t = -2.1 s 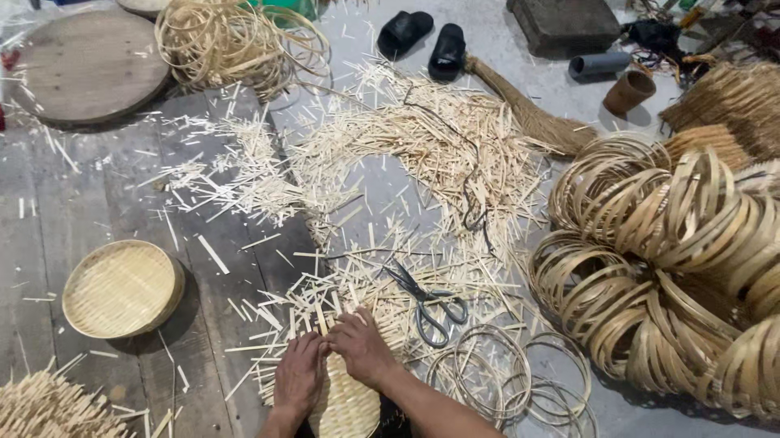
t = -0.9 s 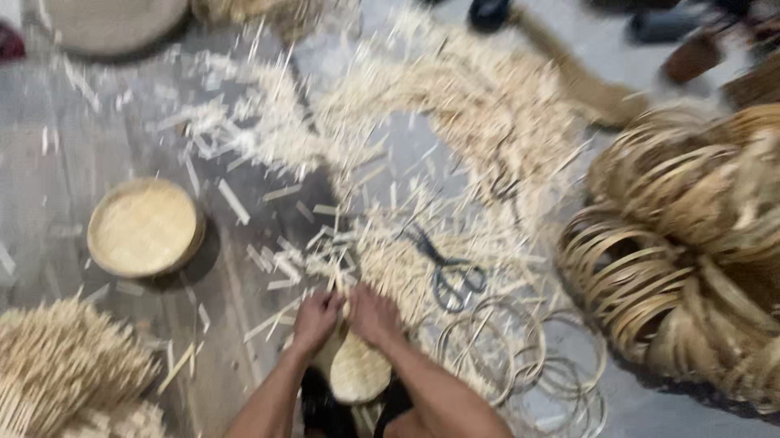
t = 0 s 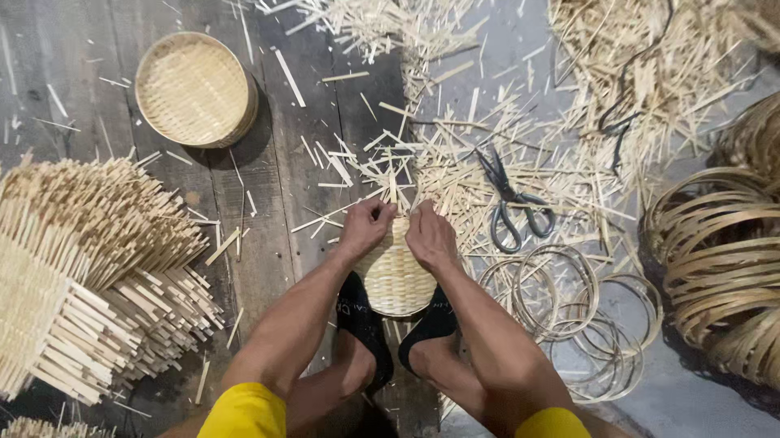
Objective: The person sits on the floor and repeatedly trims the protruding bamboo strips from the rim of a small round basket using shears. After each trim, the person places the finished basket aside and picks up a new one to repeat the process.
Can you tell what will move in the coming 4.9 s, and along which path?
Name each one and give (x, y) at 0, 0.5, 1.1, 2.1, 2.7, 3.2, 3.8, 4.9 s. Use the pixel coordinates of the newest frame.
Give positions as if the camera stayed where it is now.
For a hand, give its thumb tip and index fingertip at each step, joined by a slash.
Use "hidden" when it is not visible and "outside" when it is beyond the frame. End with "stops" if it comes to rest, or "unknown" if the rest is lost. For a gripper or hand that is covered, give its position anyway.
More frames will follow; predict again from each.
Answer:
black metal shears: (509, 200) (509, 200) (509, 200) (536, 238) (516, 250) (461, 249) (446, 229) (451, 228)
small round woven basket: (397, 268) (398, 256) (372, 258) (368, 256) (370, 262) (386, 247) (383, 243) (381, 251)
round wooden mold: hidden hidden (375, 250) (369, 248) (371, 259) (389, 242) (387, 242) (383, 249)
left hand: (393, 209)/(390, 216) (411, 239)/(400, 203) (363, 329)/(362, 319) (401, 279)/(392, 231) (404, 277)/(364, 238) (421, 253)/(388, 215) (417, 265)/(391, 219) (403, 279)/(399, 232)
right hand: (413, 203)/(418, 211) (550, 195)/(558, 194) (500, 232)/(518, 216) (516, 246)/(518, 259) (504, 254)/(520, 253) (466, 263)/(493, 244) (464, 233)/(477, 219) (461, 229)/(473, 217)

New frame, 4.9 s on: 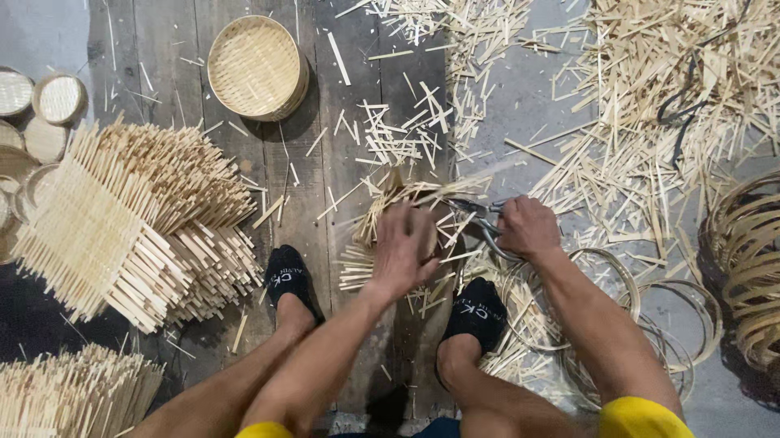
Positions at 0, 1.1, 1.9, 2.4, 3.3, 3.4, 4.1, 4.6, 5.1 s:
black metal shears: (485, 217) (488, 232) (472, 211) (472, 215) (474, 216) (490, 223) (465, 208) stops
left hand: (432, 263)/(431, 215) (443, 253)/(420, 206) (424, 274)/(438, 225) (436, 259)/(414, 206) (431, 261)/(425, 209) (427, 265)/(430, 215) (437, 268)/(436, 211) (417, 278)/(442, 222) (441, 266)/(425, 209)
right hand: (497, 221)/(510, 210) (493, 248)/(512, 245) (485, 229)/(509, 206) (488, 227)/(506, 206) (486, 229)/(504, 214) (495, 230)/(510, 219) (495, 228)/(504, 211) (498, 230)/(507, 219) (496, 229)/(507, 212)

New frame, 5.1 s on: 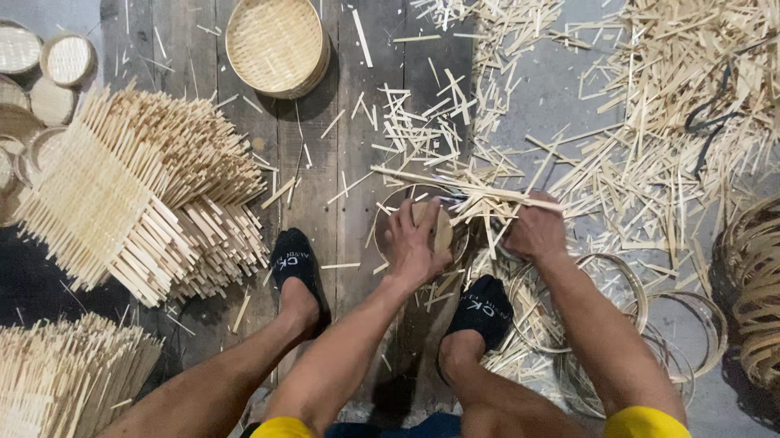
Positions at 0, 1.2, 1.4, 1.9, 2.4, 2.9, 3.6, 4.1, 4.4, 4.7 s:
black metal shears: (475, 204) (575, 190) stops
small round woven basket: (423, 229) (418, 234) (427, 236) (432, 240) (429, 237) (430, 237) (440, 226) (427, 222) (382, 208) (380, 205)
round wooden mold: (425, 229) (417, 235) (425, 241) (429, 245) (431, 242) (431, 237) (444, 246) (442, 248) (489, 256) (484, 266)
left hand: (447, 261)/(436, 202) (412, 196)/(389, 175) (430, 199)/(418, 187) (442, 198)/(430, 189) (396, 227)/(386, 225) (408, 259)/(411, 247) (411, 253)/(409, 238) (408, 200)/(411, 210) (354, 165)/(351, 177) (409, 257)/(405, 226)
right hand: (505, 228)/(518, 211) (542, 218)/(587, 213) (478, 228)/(482, 218) (465, 221)/(471, 225) (468, 247)/(468, 249) (464, 259)/(463, 265) (469, 248)/(463, 246) (454, 267)/(460, 238) (512, 269)/(491, 257) (506, 275)/(493, 259)

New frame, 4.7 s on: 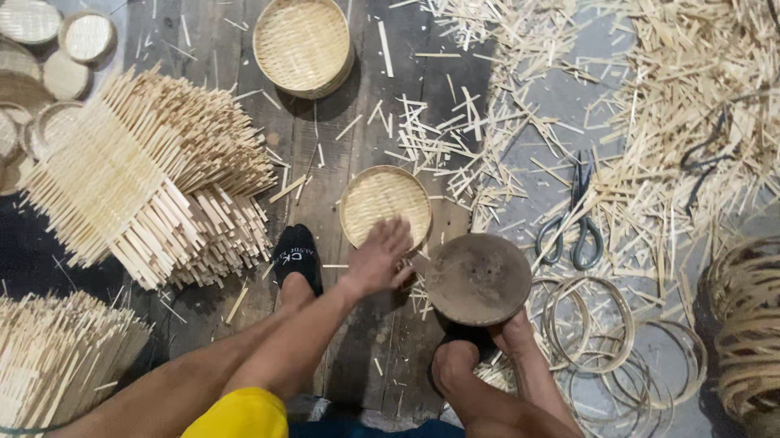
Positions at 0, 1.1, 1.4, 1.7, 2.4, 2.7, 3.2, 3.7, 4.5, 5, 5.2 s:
small round woven basket: (385, 211) (303, 39) stops
round wooden mold: (479, 280) (475, 305) (454, 262) (458, 235) (449, 233) hidden hidden hidden hidden hidden hidden
woven bamboo mat: (102, 176) (102, 176) (102, 176) (100, 177) (22, 121) (450, 223) (433, 239) (429, 238) (428, 242) (426, 240) (421, 241)
left hand: (406, 265)/(405, 234) (329, 104)/(334, 95) (307, 103)/(296, 73) (198, 184)/(135, 142) (131, 140)/(122, 149) (438, 290)/(433, 271) (389, 231)/(356, 211) (380, 234)/(363, 216) (405, 292)/(428, 250) (394, 283)/(420, 247) (392, 286)/(418, 247)
right hand: (499, 291)/(487, 274) (481, 300)/(479, 284) (467, 273)/(464, 258) (493, 257)/(480, 258) (512, 245)/(512, 239) (521, 247)/(489, 234) (478, 248)/(482, 232) (472, 248)/(478, 233) (464, 253)/(470, 238) (483, 244)/(482, 238) (578, 276)/(582, 276)

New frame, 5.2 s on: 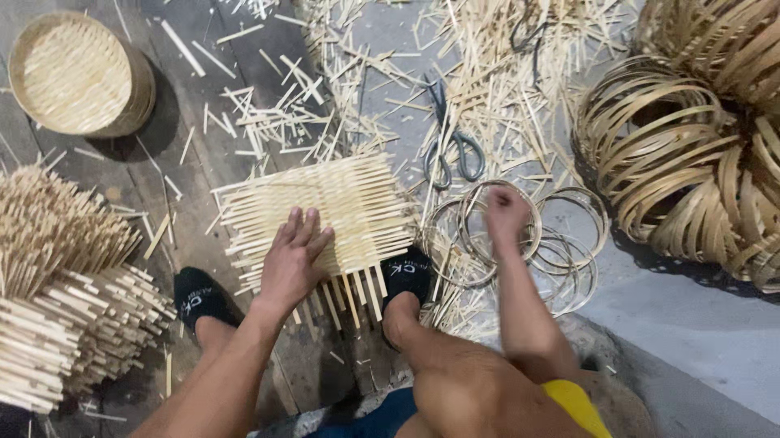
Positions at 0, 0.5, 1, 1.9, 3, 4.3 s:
thin bamboo ring: (500, 223) (505, 223) (539, 224) (371, 379) (296, 316) (320, 229)
left hand: (325, 277)/(331, 229) (329, 272)/(327, 220) (450, 204)/(460, 186) (246, 200)/(282, 263) (252, 168)/(250, 199) (294, 222)/(287, 220)
right hand: (486, 186)/(491, 184) (531, 197)/(536, 195) (452, 228)/(466, 214) (286, 263)/(303, 253) (394, 154)/(402, 197) (382, 193)/(387, 184)

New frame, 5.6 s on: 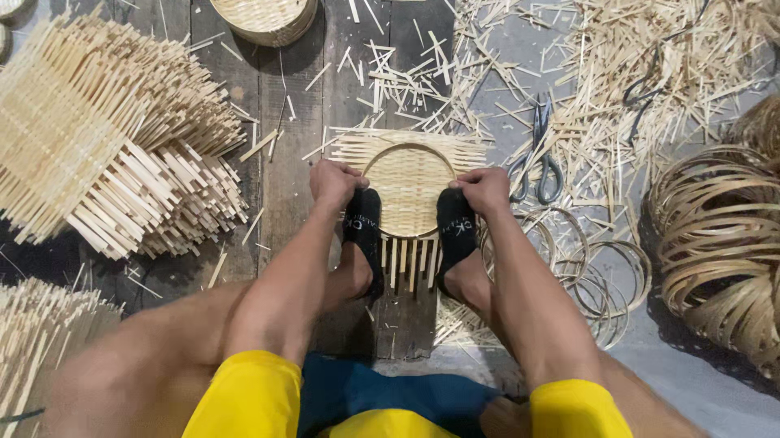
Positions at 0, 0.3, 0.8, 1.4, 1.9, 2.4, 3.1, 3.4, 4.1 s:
round wooden mold: hidden hidden hidden hidden hidden hidden hidden (410, 136) (394, 186)
woven bamboo mat: (408, 190) (410, 187) (415, 175) (416, 176) (412, 180) (407, 184) (417, 205) (434, 163) (410, 172)
thin bamboo ring: (408, 190) (412, 195) (416, 204) (416, 203) (409, 205) (401, 205) (412, 197) (412, 155) (392, 189)
left hand: (365, 183)/(356, 175) (375, 168)/(373, 171) (418, 160)/(415, 152) (415, 156)/(414, 153) (411, 154)/(410, 155) (409, 152)/(402, 162) (430, 178)/(422, 152) (412, 187)/(412, 168) (420, 205)/(391, 154)
right hand: (453, 184)/(460, 180) (440, 197)/(457, 174) (396, 244)/(390, 201) (378, 234)/(381, 201) (422, 157)/(420, 154) (425, 149)/(428, 164) (611, 145)/(617, 156) (534, 198)/(541, 202) (585, 122)/(574, 132)

